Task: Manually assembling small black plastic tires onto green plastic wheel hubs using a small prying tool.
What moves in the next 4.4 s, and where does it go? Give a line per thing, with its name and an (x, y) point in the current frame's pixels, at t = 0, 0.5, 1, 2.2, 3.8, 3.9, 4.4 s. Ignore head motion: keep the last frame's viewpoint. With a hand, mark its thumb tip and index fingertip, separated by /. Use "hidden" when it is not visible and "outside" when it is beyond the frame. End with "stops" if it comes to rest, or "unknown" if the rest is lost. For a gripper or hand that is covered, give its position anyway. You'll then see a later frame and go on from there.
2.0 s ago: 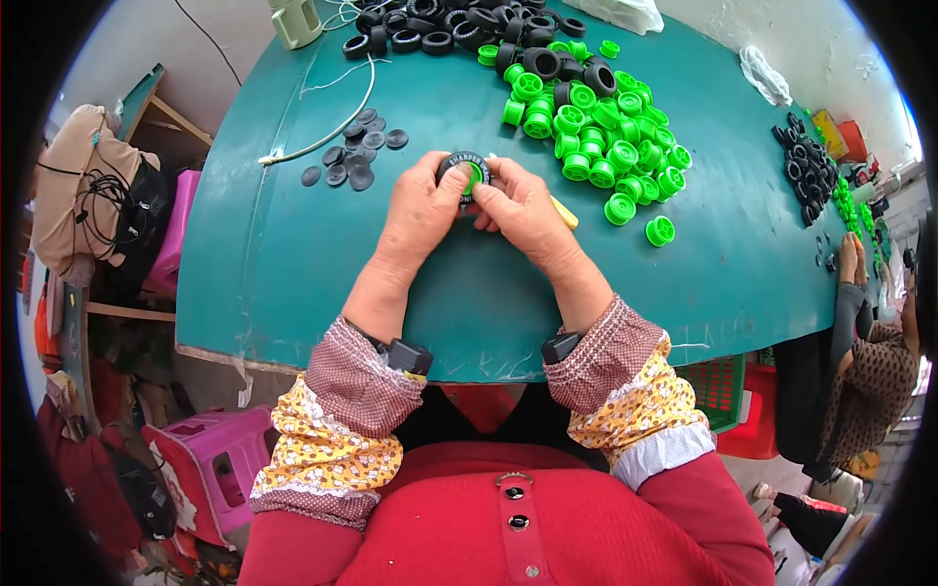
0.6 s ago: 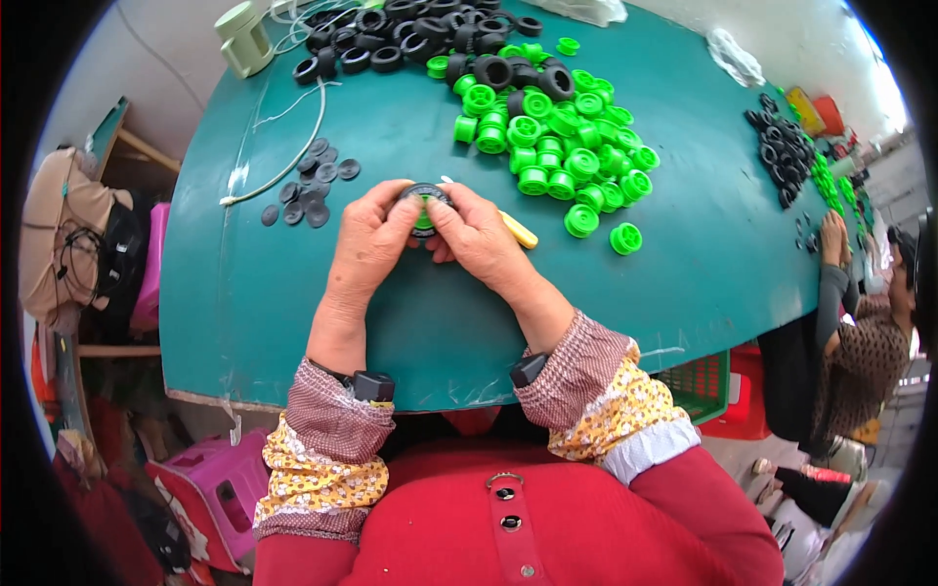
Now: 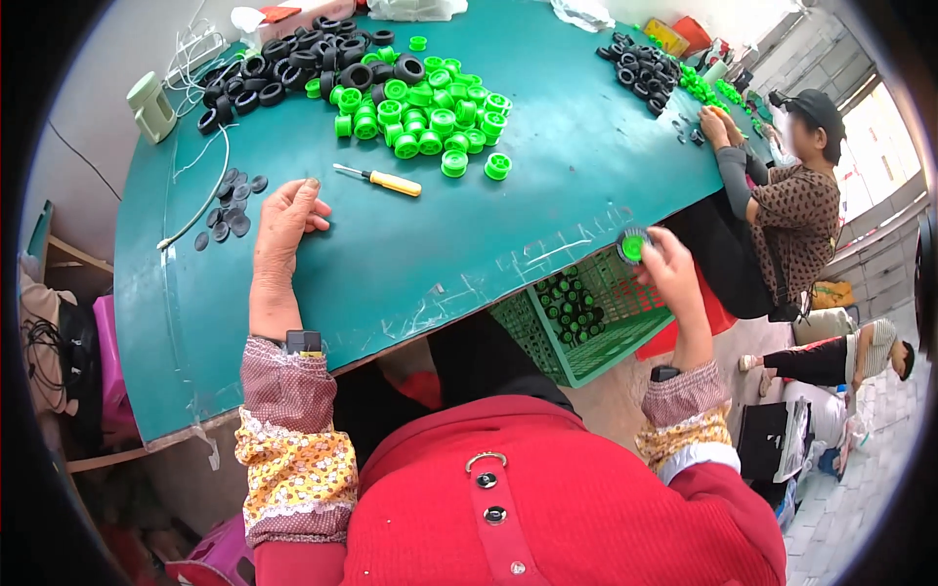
green plastic wheel hub: (498, 167) (498, 167) (503, 165) (480, 241) (321, 162) (316, 166) (332, 181)
small black tire: hidden hidden hidden (311, 238) (328, 178) (325, 181) (340, 185)
left hand: (316, 179)/(322, 185) (305, 171)/(309, 176) (306, 98)/(304, 80) (296, 231)/(286, 215) (306, 164)/(324, 157) (302, 165)/(322, 157) (309, 160)/(345, 161)
right hand: (639, 252)/(646, 232) (524, 213)/(540, 183) (501, 187)/(510, 165) (473, 239)/(481, 218) (322, 168)/(323, 138) (319, 171)/(320, 141) (282, 119)/(302, 130)

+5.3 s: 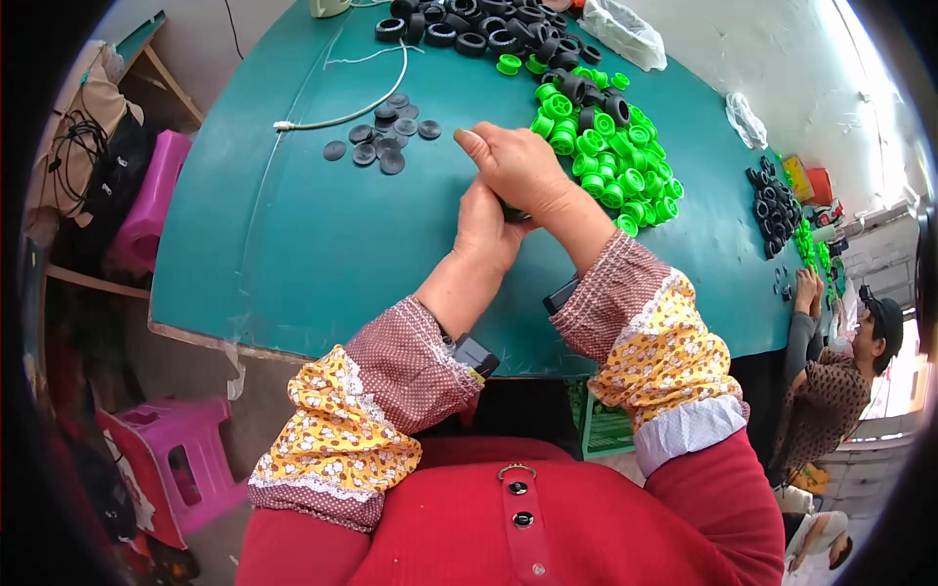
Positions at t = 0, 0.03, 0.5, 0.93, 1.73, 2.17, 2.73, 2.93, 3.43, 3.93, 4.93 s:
green plastic wheel hub: hidden hidden hidden hidden (525, 162) (522, 168) (493, 184) (495, 171) (505, 194) (497, 170) (513, 192)
small black tire: (514, 211) (517, 213) (517, 213) (523, 215) (528, 157) (523, 162) (491, 178) (488, 166) (495, 185) (494, 165) (504, 184)
left hand: (489, 159)/(514, 156) (493, 159)/(517, 157) (495, 161)/(518, 158) (499, 162)/(522, 163) (512, 160)/(513, 150) (528, 178)/(523, 173) (509, 191)/(499, 182) (512, 189)/(507, 188) (519, 210)/(509, 208) (517, 188)/(514, 191) (532, 208)/(528, 209)
right hand: (458, 138)/(477, 148) (459, 139)/(475, 150) (459, 147)/(467, 155) (465, 139)/(470, 155) (526, 179)/(545, 154) (536, 172)/(522, 165) (508, 178)/(497, 170) (513, 158)/(492, 159) (512, 167)/(495, 172) (524, 158)/(501, 172) (531, 157)/(505, 172)

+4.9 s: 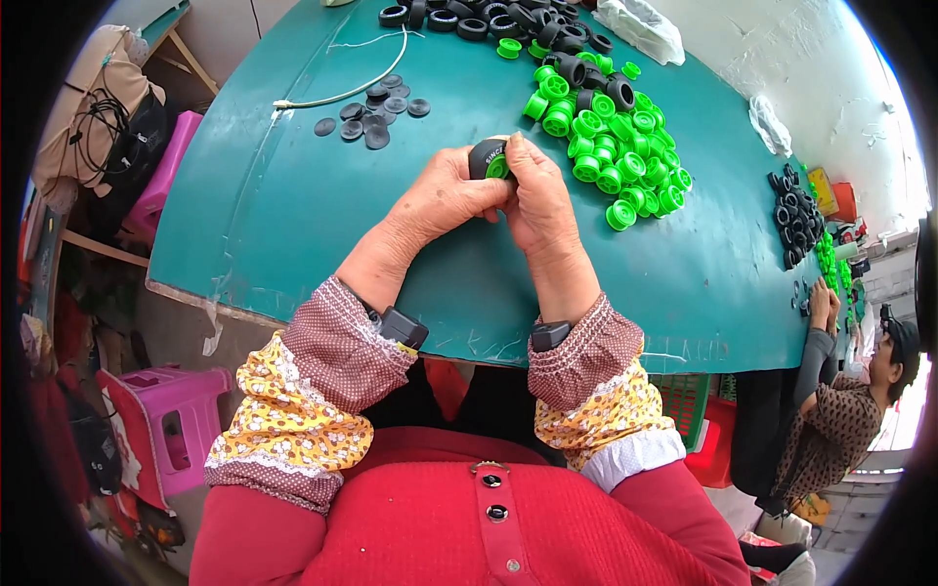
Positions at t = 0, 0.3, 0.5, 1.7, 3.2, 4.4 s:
left hand: (515, 184)/(513, 186) (511, 179)/(506, 181) (505, 176)/(497, 174) (510, 169)/(509, 157) (517, 163)/(510, 170) (506, 177)/(505, 176)
right hand: (518, 131)/(490, 146) (509, 135)/(483, 146) (499, 137)/(482, 141) (513, 130)/(487, 132) (528, 131)/(497, 131) (512, 127)/(488, 146)

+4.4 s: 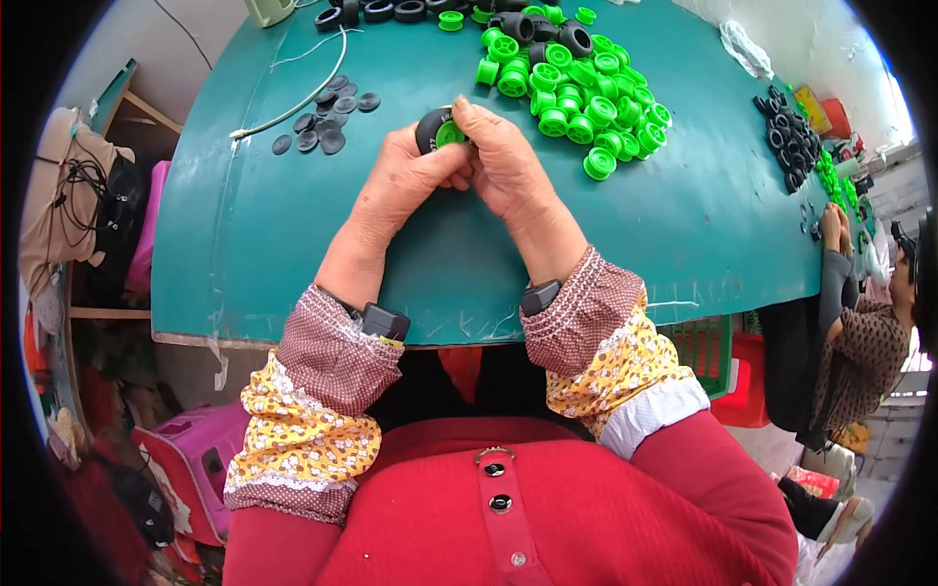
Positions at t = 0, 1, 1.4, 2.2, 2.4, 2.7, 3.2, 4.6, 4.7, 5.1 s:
green plastic wheel hub: (448, 135) (450, 131) (462, 136) (438, 113) (443, 123) (443, 129) (435, 128) (488, 114) (491, 132) (479, 204)
small black tire: (438, 130) (442, 126) (452, 131) (438, 111) (443, 120) (444, 126) (435, 125) (482, 123) (484, 142) (479, 202)
left hand: (470, 151)/(471, 150) (468, 140)/(472, 144) (481, 149)/(482, 156) (424, 111)/(438, 117) (433, 128)/(446, 124) (445, 135)/(456, 134) (429, 115)/(429, 115) (439, 113)/(470, 108) (441, 126)/(475, 118) (444, 180)/(493, 173)
right hand: (464, 99)/(446, 124) (467, 100)/(445, 118) (476, 102)/(455, 121) (468, 103)/(450, 108) (465, 106)/(447, 111) (461, 108)/(444, 114) (451, 114)/(440, 122) (469, 137)/(493, 111) (462, 160)/(489, 127) (462, 245)/(488, 164)

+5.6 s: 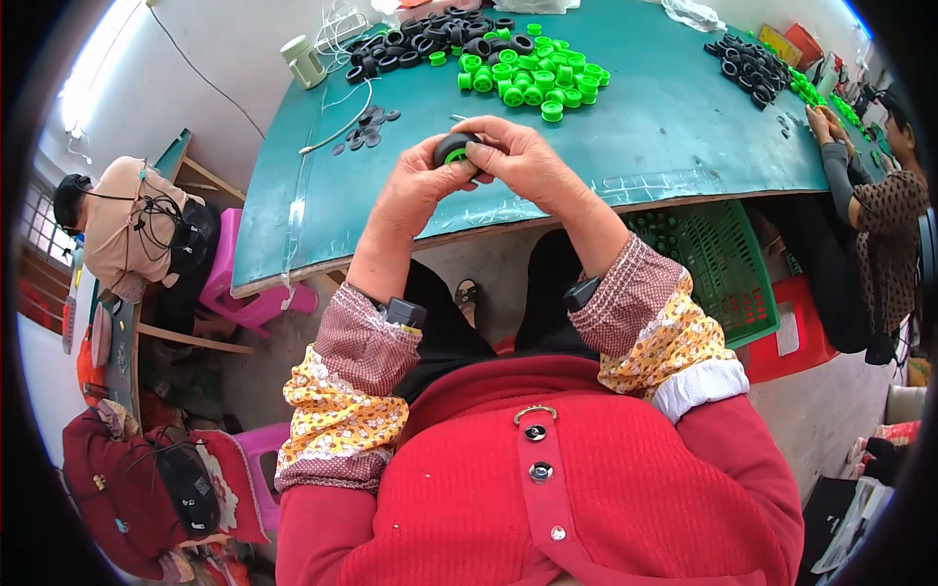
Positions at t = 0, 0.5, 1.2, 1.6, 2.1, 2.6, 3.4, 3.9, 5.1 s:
green plastic wheel hub: (457, 155) (458, 112) (421, 111) (422, 114) (425, 119) (430, 124) (429, 124) (437, 126) (437, 122)
small black tire: (457, 148) (456, 107) (416, 107) (418, 110) (420, 115) (425, 120) (425, 119) (432, 120) (434, 117)
yellow-handled screwdriver: (478, 114) (478, 114) (459, 107) (463, 121) (437, 112) (441, 117) (464, 133) (444, 118) (442, 110)
left hand: (473, 161)/(479, 140) (469, 113)/(472, 105) (429, 112)/(425, 100) (434, 112)/(429, 103) (438, 121)/(434, 104) (436, 128)/(435, 105) (439, 127)/(438, 106) (439, 128)/(436, 104) (444, 119)/(441, 109)
right hand: (467, 148)/(456, 135) (509, 122)/(511, 109) (450, 107)/(452, 105) (449, 109)/(440, 114) (445, 118)/(436, 111) (450, 123)/(440, 125) (447, 123)/(438, 127) (448, 125)/(445, 118) (449, 118)/(440, 108)

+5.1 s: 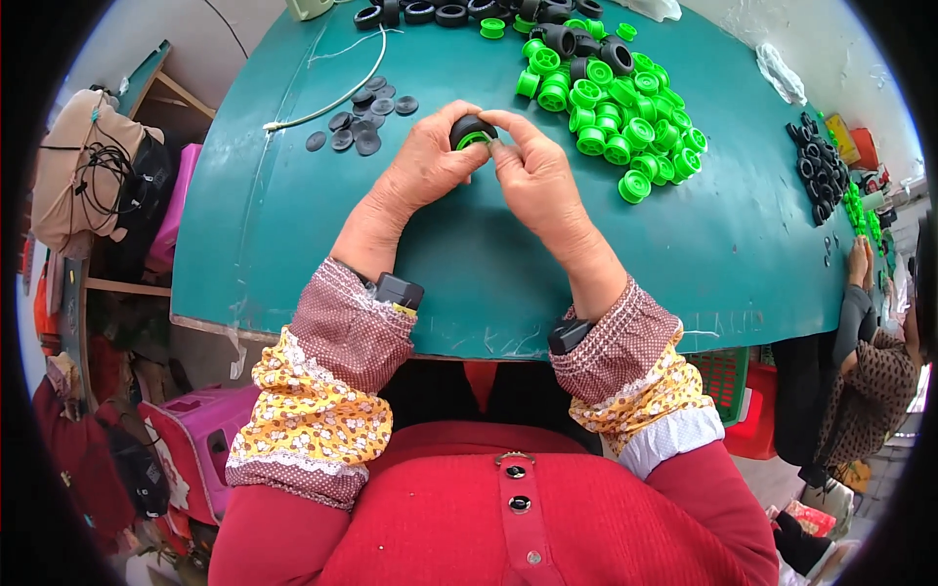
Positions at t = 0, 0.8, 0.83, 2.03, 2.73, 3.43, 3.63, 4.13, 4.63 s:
green plastic wheel hub: (473, 141) (474, 137) (475, 135) (476, 144) (408, 107) (486, 141) (475, 138) (501, 151) (480, 135)
small black tire: (472, 132) (467, 127) (470, 126) (472, 135) (408, 108) (484, 138) (475, 135) (493, 147) (478, 133)
yellow-handled screwdriver: (492, 144) hidden hidden (488, 148) (521, 118) (589, 183) (589, 183) (589, 183) hidden
left hand: (487, 144)/(484, 120) (487, 152)/(486, 131) (488, 147)/(485, 125) (484, 155)/(479, 137) (404, 89)/(416, 97) (487, 129)/(495, 135) (489, 139)/(493, 143) (517, 163)/(517, 150) (482, 123)/(485, 133)
right hand: (494, 146)/(485, 122) (498, 148)/(490, 124) (499, 145)/(491, 121) (491, 151)/(485, 129) (519, 137)/(518, 120) (505, 118)/(491, 123) (505, 120)/(484, 130) (512, 121)/(486, 137) (507, 120)/(494, 118)

